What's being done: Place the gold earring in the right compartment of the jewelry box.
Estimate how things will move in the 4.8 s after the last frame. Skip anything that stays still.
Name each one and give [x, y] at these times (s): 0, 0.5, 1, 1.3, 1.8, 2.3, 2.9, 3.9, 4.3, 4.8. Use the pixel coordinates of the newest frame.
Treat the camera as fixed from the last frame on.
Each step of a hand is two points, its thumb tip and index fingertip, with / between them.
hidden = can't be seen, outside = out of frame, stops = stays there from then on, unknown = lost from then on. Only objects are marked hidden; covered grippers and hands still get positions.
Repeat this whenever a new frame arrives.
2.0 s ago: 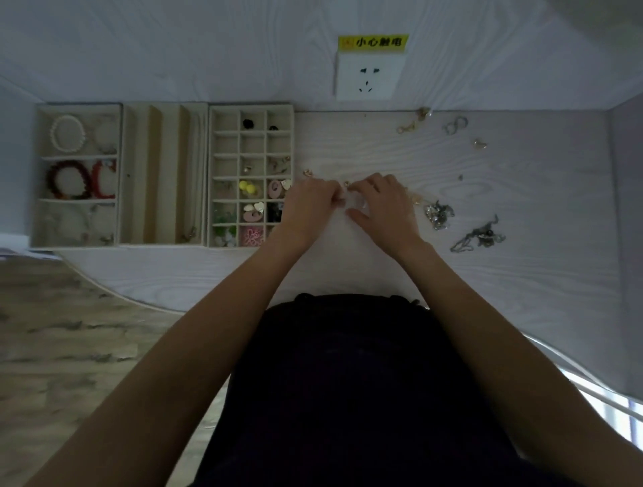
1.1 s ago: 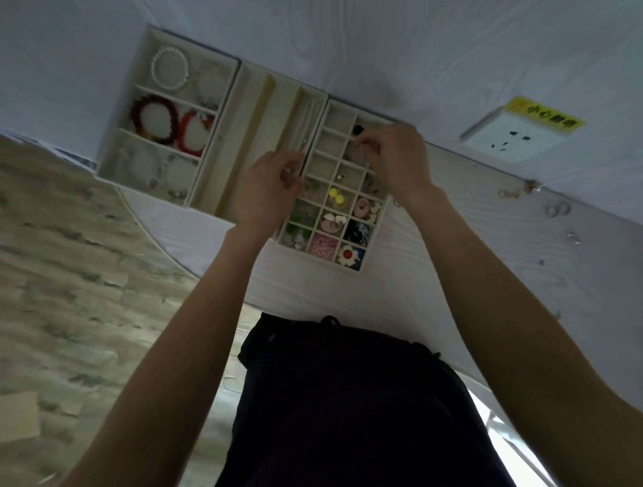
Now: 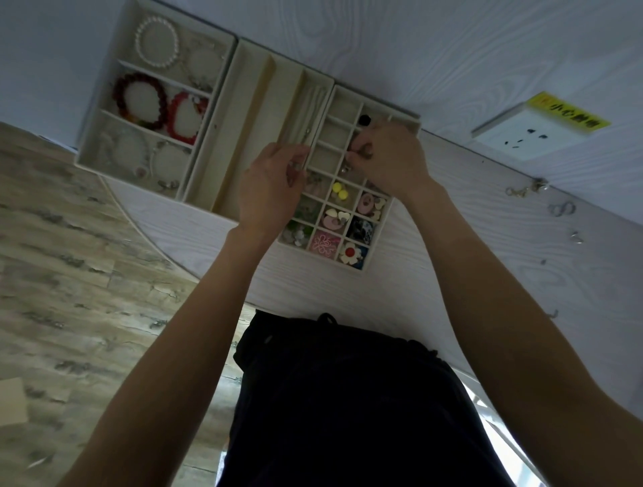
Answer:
small gold earring: [353, 150] [355, 142] [359, 137] [358, 148] [356, 145] stops
small gold earring: hidden hidden hidden hidden hidden hidden [429, 228] [412, 234] [403, 135] [403, 132]
right hand: [349, 148]/[353, 151] [361, 133]/[366, 149] [369, 131]/[364, 131] [365, 146]/[354, 140] [361, 136]/[359, 136] [379, 143]/[376, 140] [431, 235]/[434, 227] [418, 236]/[414, 233] [405, 133]/[404, 132] [425, 125]/[420, 127]

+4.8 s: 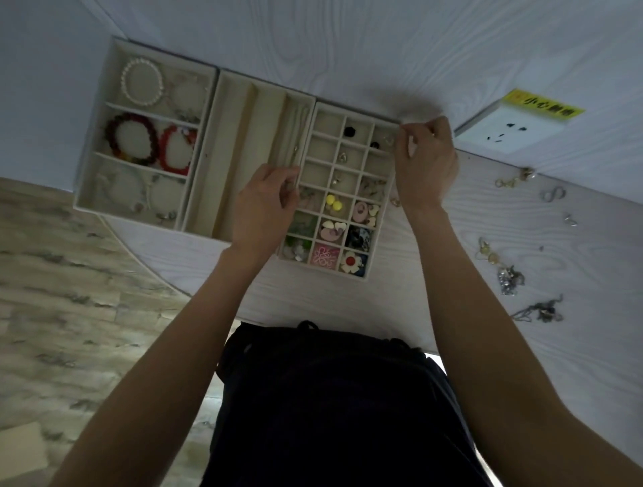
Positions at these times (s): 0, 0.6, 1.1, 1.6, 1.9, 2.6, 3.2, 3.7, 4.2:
small gold earring: hidden hidden hidden [431, 231] [431, 231] [450, 219] [316, 143] [320, 148] [320, 150]
left hand: [293, 189]/[296, 169] [293, 189]/[296, 169] [294, 189]/[296, 170] [328, 197]/[328, 181] [393, 239]/[388, 199] [388, 229]/[387, 197] [289, 164]/[288, 142] [296, 161]/[307, 147] [309, 164]/[307, 151]
right hand: [408, 131]/[403, 132] [395, 147]/[381, 141] [392, 144]/[381, 140] [451, 203]/[444, 184] [431, 246]/[434, 225] [450, 219]/[447, 217] [322, 141]/[320, 140] [355, 130]/[346, 124] [329, 139]/[330, 139]

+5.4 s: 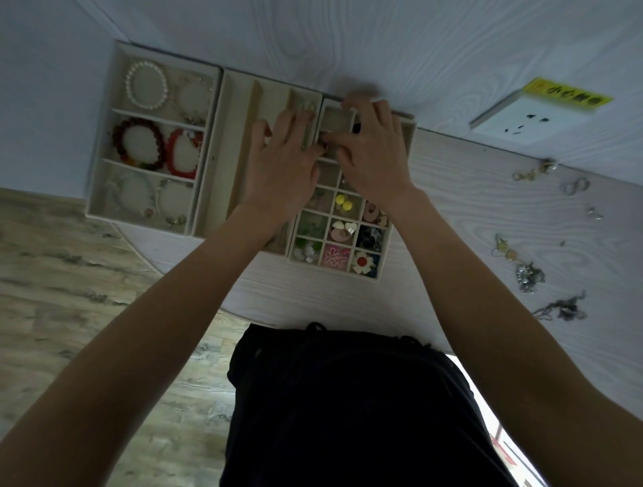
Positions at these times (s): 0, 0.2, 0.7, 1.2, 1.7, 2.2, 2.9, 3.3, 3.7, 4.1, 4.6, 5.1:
small gold earring: [432, 229] [432, 229] [432, 229] [425, 236] [332, 168] [320, 175] stops
left hand: [313, 158]/[315, 141] [320, 165]/[323, 146] [388, 257]/[392, 217] [391, 252]/[394, 215] [294, 176]/[290, 152] [296, 185]/[307, 180] [309, 185]/[314, 175] [306, 187]/[309, 178] [305, 184]/[309, 176] [300, 184]/[312, 171] [307, 186]/[309, 156] [304, 188]/[307, 159]
right hand: [338, 141]/[325, 141] [382, 141]/[366, 130] [437, 242]/[448, 224] [431, 238]/[434, 239] [333, 165]/[331, 163] [351, 159]/[348, 157] [337, 177]/[340, 173] [330, 173]/[328, 174] [337, 181]/[329, 183] [421, 189]/[411, 181] [416, 194]/[414, 195] [413, 203]/[412, 202]

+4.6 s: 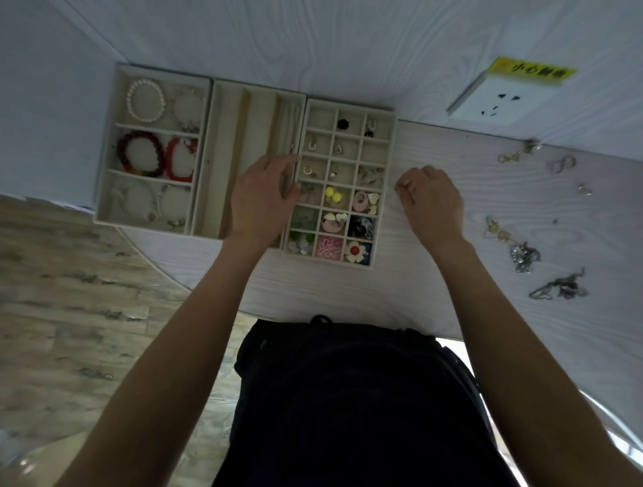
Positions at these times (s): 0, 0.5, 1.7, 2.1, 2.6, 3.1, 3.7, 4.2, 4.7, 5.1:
small gold earring: [398, 188] [394, 189] [340, 147] [353, 148] stops
right hand: [403, 183]/[402, 184] [401, 191]/[400, 191] [340, 143]/[341, 141] [356, 143]/[352, 141] [367, 146]/[357, 142] [350, 140]/[349, 141] [353, 143]/[351, 141] [349, 138]/[358, 141] [347, 139]/[346, 136] [430, 188]/[434, 178]

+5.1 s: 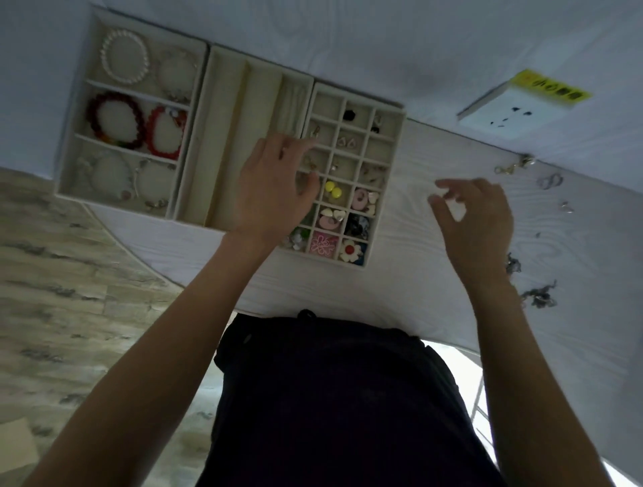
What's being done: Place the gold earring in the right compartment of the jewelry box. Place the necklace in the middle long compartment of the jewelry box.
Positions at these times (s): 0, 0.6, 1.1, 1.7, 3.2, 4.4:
thin chain necklace with silver pendant: [541, 296] [552, 305] [537, 299] [539, 310] [443, 274] [223, 151]
thin chain necklace with dark pendant: hidden [528, 297] [515, 286] stops
left hand: [310, 168]/[309, 142] [469, 267]/[482, 227] [515, 309]/[507, 282] [500, 280]/[492, 273] [412, 220]/[419, 212] [205, 212]/[200, 206]
right hand: [434, 194]/[438, 184] [515, 298]/[553, 282] [534, 298]/[534, 273] [558, 299]/[545, 300] [436, 254]/[428, 258] [256, 75]/[252, 63]

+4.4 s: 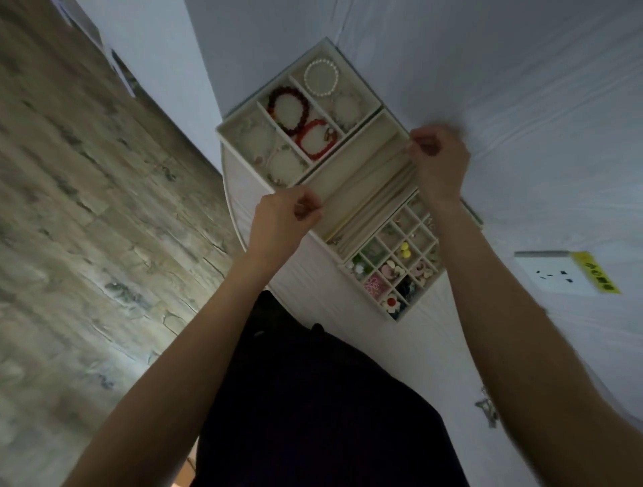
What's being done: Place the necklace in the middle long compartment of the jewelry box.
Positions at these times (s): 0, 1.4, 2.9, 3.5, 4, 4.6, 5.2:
thin chain necklace with dark pendant: [487, 410] [487, 410] hidden [474, 408] [481, 417] [439, 336] [369, 190]
left hand: [319, 209]/[318, 203] [318, 231]/[313, 230] [478, 370]/[496, 359] [477, 404]/[489, 391] [477, 424]/[482, 429] [389, 308]/[396, 306] [319, 220]/[321, 215]
right hand: [411, 146]/[412, 137] [388, 166]/[383, 164] [486, 400]/[484, 382] [479, 437]/[481, 430] [480, 437]/[488, 429] [495, 355]/[485, 361] [429, 153]/[426, 150]

